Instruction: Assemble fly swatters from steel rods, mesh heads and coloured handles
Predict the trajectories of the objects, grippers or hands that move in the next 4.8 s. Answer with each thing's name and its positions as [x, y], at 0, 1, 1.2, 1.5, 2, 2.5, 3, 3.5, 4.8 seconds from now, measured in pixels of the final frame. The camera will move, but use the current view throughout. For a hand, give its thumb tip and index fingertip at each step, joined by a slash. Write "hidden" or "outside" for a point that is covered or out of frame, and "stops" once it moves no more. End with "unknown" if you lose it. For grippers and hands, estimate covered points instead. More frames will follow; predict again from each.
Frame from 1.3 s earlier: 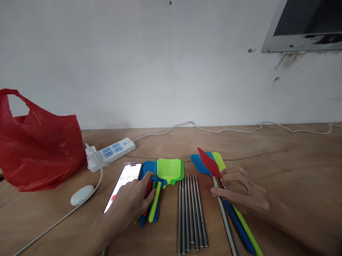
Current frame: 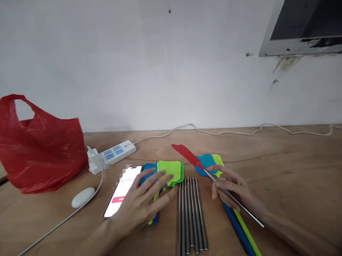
red mesh swatter head: [187, 154] [181, 191] [180, 191] [176, 195] [168, 171] [182, 203] [173, 171] [162, 170] [164, 173]
steel rod: [233, 198] [245, 228] [244, 226] [237, 219] [240, 209] [241, 221] [238, 212] [237, 209] [219, 194]
left hand: [169, 186]/[174, 187] [167, 186]/[171, 186] [170, 183]/[170, 188] [175, 180]/[176, 192] [161, 170]/[164, 174] [175, 181]/[175, 181] [164, 173]/[165, 172] [156, 170]/[157, 168] [168, 195]/[173, 199]
right hand: [214, 180]/[206, 173] [201, 204]/[209, 222] [202, 205]/[213, 224] [203, 211]/[224, 221] [207, 195]/[219, 209] [205, 194]/[195, 205] [209, 182]/[200, 184] [211, 176]/[207, 190] [219, 170]/[213, 171]

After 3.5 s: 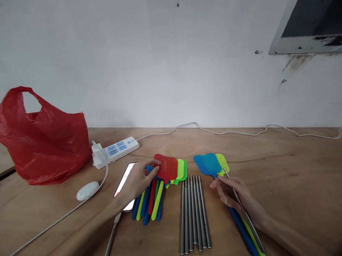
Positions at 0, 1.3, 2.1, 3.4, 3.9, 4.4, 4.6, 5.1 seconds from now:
steel rod: [243, 209] [223, 193] [208, 196] [196, 197] [195, 207] [199, 206] [198, 208] [216, 195]
left hand: [160, 167]/[161, 165] [172, 192]/[177, 196] [187, 205]/[182, 210] [168, 208]/[158, 219] [175, 212]/[165, 220] [180, 215]/[171, 222] [181, 216]/[173, 223] [185, 208]/[179, 216]
right hand: [217, 174]/[212, 189] [225, 169]/[218, 170] [213, 195]/[208, 192] [232, 189]/[229, 195] [216, 204]/[219, 210] [220, 203]/[226, 217] [218, 207]/[223, 219] [224, 163]/[220, 173]

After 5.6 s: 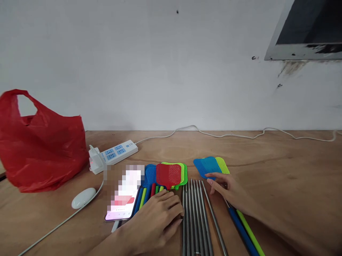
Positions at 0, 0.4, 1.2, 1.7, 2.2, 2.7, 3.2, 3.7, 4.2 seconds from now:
blue mesh swatter head: [207, 166] [207, 166] [207, 161] [211, 156] [194, 172] [188, 196] [188, 193] [168, 175] [185, 202]
blue handle grip: [242, 231] [242, 231] [238, 232] [236, 232] [272, 238] [274, 250] [284, 251] [282, 230] [267, 243]
steel rod: [226, 202] [220, 189] [221, 194] [223, 191] [232, 204] [232, 225] [238, 207] [243, 193] [228, 202]
left hand: [180, 219]/[182, 223] [180, 217]/[181, 223] [180, 219]/[179, 224] [180, 217]/[180, 222] [171, 191]/[175, 182] [181, 199]/[182, 198] [182, 193]/[184, 196] [163, 174]/[164, 172] [178, 191]/[178, 195]
right hand: [208, 179]/[204, 177] [216, 187]/[214, 182] [213, 184]/[217, 179] [216, 175]/[216, 181] [217, 188]/[218, 200] [213, 208]/[227, 229] [212, 204]/[230, 225] [218, 179]/[227, 196] [212, 202]/[202, 208]

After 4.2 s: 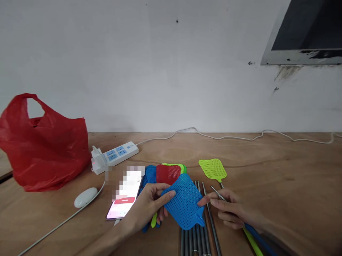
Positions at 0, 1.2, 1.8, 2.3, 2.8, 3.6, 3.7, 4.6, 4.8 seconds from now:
blue mesh swatter head: [183, 201] [169, 174] [173, 176] [178, 173] [180, 171] stops
blue handle grip: [260, 240] [254, 236] [254, 234] [219, 226] [217, 226] [197, 207] [189, 203] [176, 198] [177, 208]
steel rod: [223, 200] [230, 191] [235, 188] [226, 188] [226, 188] [223, 187] [218, 189] [202, 193] [196, 205]
left hand: [176, 191]/[177, 194] [163, 177]/[163, 177] [163, 180]/[167, 181] [169, 188]/[175, 177] [173, 198]/[177, 180] [173, 198]/[179, 190] [176, 203]/[181, 199] [175, 202]/[173, 201] [182, 211]/[176, 214]
right hand: [209, 202]/[200, 207] [218, 177]/[219, 188] [223, 173]/[231, 191] [220, 173]/[225, 190] [219, 171]/[223, 189] [221, 176]/[222, 190] [219, 179]/[215, 191] [209, 194]/[214, 201] [205, 205]/[212, 214]

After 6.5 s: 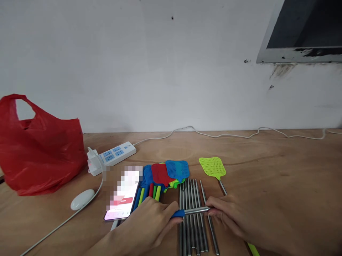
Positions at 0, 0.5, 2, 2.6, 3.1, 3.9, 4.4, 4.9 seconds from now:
blue handle grip: [177, 213] [178, 214] [167, 192] [162, 199] [161, 187] stops
steel rod: [198, 210] [199, 209] [210, 184] [202, 179] [207, 180] [228, 211] [214, 216] [210, 217]
steel rod with lime green handle: [251, 247] [251, 247] [251, 247] [251, 247] [251, 247] [251, 247] [251, 247] [235, 213]
left hand: [179, 217]/[172, 224] [180, 219]/[172, 226] [171, 192]/[171, 186] [169, 193]/[163, 184] [167, 193]/[162, 180] [177, 215]/[180, 216] [178, 216]/[180, 218] [177, 217]/[178, 221]
right hand: [208, 209]/[211, 219] [211, 208]/[219, 219] [221, 186]/[213, 185] [211, 177]/[207, 180] [217, 172]/[216, 175] [209, 176]/[207, 171] [212, 181]/[211, 183] [221, 183]/[226, 188]

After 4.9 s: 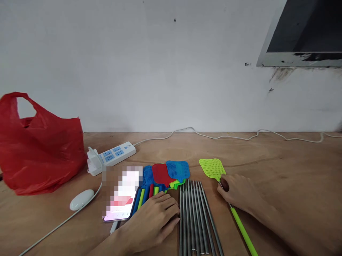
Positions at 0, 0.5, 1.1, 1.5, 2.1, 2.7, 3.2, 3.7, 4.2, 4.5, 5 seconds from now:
lime green mesh swatter head: [212, 169] [213, 155] [196, 170] [187, 193] [188, 201] [181, 204] [187, 183] [169, 173] [166, 174] [167, 173] [168, 174]
steel rod with lime green handle: [236, 215] [233, 212] [250, 214] [250, 229] [247, 220] [245, 211] [243, 214] [241, 214] [240, 214] [242, 215] [244, 214]
left hand: [178, 219]/[178, 223] [178, 219]/[178, 223] [170, 197]/[175, 191] [168, 194]/[178, 185] [170, 199]/[168, 210] [176, 191]/[169, 208] [174, 191]/[174, 176] [164, 180]/[165, 176] [161, 177]/[162, 175] [161, 180]/[164, 175] [165, 185]/[170, 176]
right hand: [221, 185]/[226, 190] [217, 174]/[221, 184] [214, 182]/[216, 195] [207, 203]/[211, 224] [209, 217]/[223, 236] [215, 184]/[207, 190] [213, 191]/[199, 187] [211, 178]/[202, 189] [210, 180]/[203, 192] [210, 180]/[217, 197] [213, 179]/[224, 193]

